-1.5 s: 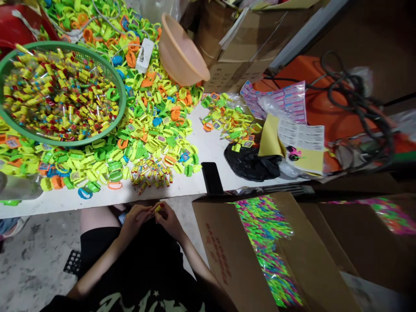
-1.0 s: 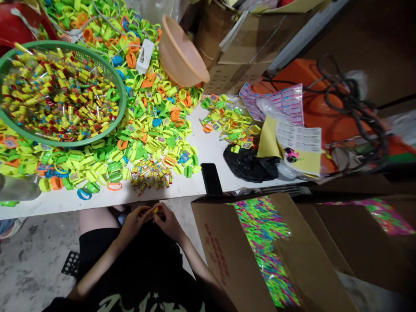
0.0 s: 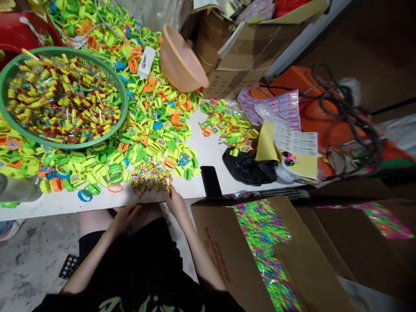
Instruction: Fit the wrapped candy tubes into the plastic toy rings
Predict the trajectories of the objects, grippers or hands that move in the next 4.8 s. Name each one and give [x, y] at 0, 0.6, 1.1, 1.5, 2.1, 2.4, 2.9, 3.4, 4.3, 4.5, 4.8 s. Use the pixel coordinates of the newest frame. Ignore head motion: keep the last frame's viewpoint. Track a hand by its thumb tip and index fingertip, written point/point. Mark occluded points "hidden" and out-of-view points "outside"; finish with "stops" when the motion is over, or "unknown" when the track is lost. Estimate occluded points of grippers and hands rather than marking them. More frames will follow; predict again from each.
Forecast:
bunch of yellow wrapped candy tubes: [166, 188] [153, 182] [146, 181] [146, 181] [146, 181] [144, 182] [144, 183] [144, 183] [142, 183] [141, 184] [139, 185]
left hand: [140, 208]/[140, 215] [138, 208]/[138, 214] [126, 193]/[129, 196] [130, 196]/[133, 193] [127, 196]/[131, 189] stops
right hand: [167, 193]/[165, 191] [156, 185]/[162, 182] [171, 177]/[174, 176] [167, 179]/[170, 177] [162, 172]/[166, 169] [153, 169]/[156, 168] [156, 170]/[157, 176] [155, 172]/[156, 175] [150, 168]/[152, 178] [145, 169]/[146, 173] [141, 166]/[143, 166]

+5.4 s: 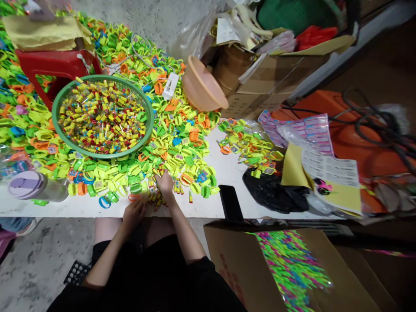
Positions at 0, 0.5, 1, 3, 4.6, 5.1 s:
left hand: [145, 205]/[147, 202] [144, 205]/[147, 201] [144, 205]/[146, 202] [144, 205]/[146, 202] [144, 205]/[146, 203] [154, 203]/[151, 192]
right hand: [156, 175]/[162, 172] [162, 180]/[163, 177] [164, 186]/[164, 184] unknown

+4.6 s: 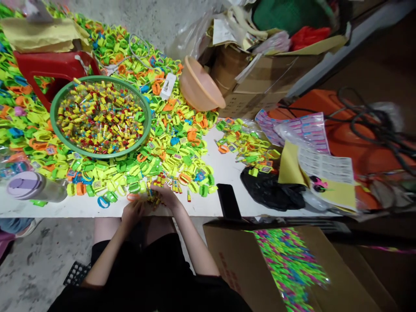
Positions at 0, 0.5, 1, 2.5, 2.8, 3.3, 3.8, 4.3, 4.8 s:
bunch of yellow wrapped candy tubes: [154, 198] [157, 193] [157, 200] [164, 205] stops
left hand: [143, 205]/[145, 203] [152, 202]/[149, 191] [158, 203]/[154, 198] [162, 207]/[166, 200] [159, 209]/[166, 201] [158, 211]/[165, 201] [154, 210]/[164, 202] [157, 212]/[161, 203] [156, 212]/[161, 206]
right hand: [151, 185]/[148, 186] [154, 194]/[155, 192] [164, 190]/[161, 194] [168, 196]/[168, 197] [167, 195]/[167, 195] [166, 194]/[167, 192] [164, 196]/[166, 196] [165, 197]/[167, 201] [167, 197]/[167, 200]

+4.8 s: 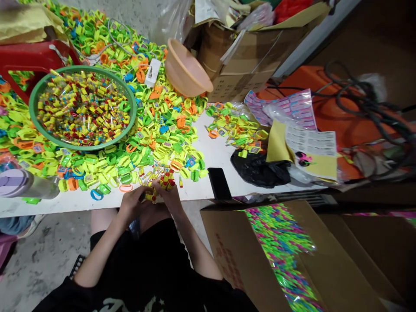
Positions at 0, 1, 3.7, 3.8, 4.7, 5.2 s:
bunch of yellow wrapped candy tubes: [152, 192] [154, 193] [169, 223] [165, 219] [167, 203] [163, 208]
left hand: [146, 199]/[150, 193] [149, 198]/[152, 191] [174, 226]/[179, 218] [169, 217]/[172, 211] [169, 226]/[165, 193] [162, 222]/[168, 202]

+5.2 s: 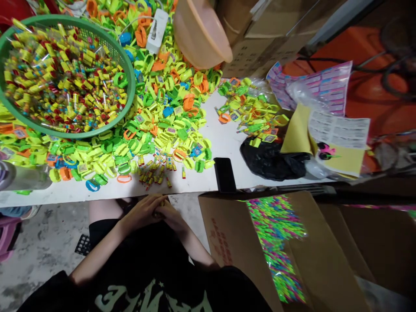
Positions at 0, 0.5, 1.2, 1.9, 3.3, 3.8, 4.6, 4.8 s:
bunch of yellow wrapped candy tubes: [162, 203] [156, 201] [153, 203] [149, 196] [158, 197] [155, 201] stops
left hand: [161, 216]/[168, 196] [158, 216]/[161, 191] [156, 215]/[155, 190] [154, 208]/[149, 188] [154, 200]/[157, 192] [153, 206]/[156, 198] [152, 204]/[154, 197] [151, 201]/[155, 196]
right hand: [153, 209]/[152, 202] [146, 203]/[147, 201] [154, 200]/[151, 198] [154, 193]/[151, 192] [148, 200]/[149, 196] [143, 208]/[147, 197] [148, 208]/[151, 208] [156, 202]/[153, 204]

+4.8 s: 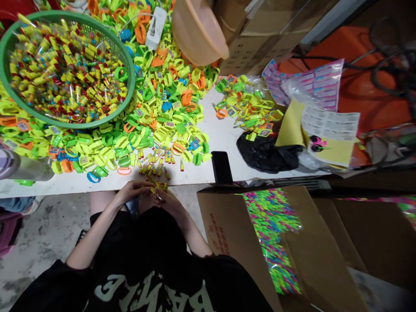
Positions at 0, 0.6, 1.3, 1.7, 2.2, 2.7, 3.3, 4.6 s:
left hand: [150, 189]/[154, 186] [154, 195]/[154, 189] [143, 188]/[148, 181] [143, 184]/[152, 182] [163, 211]/[160, 182] [159, 207]/[164, 183] [133, 215]/[138, 204] [147, 184]/[151, 178]
right hand: [155, 189]/[153, 193] [154, 189]/[152, 192] [145, 194]/[146, 191] [145, 201]/[146, 194] [151, 195]/[153, 189] [152, 188]/[150, 188] [150, 200]/[156, 197] [148, 192]/[148, 184]

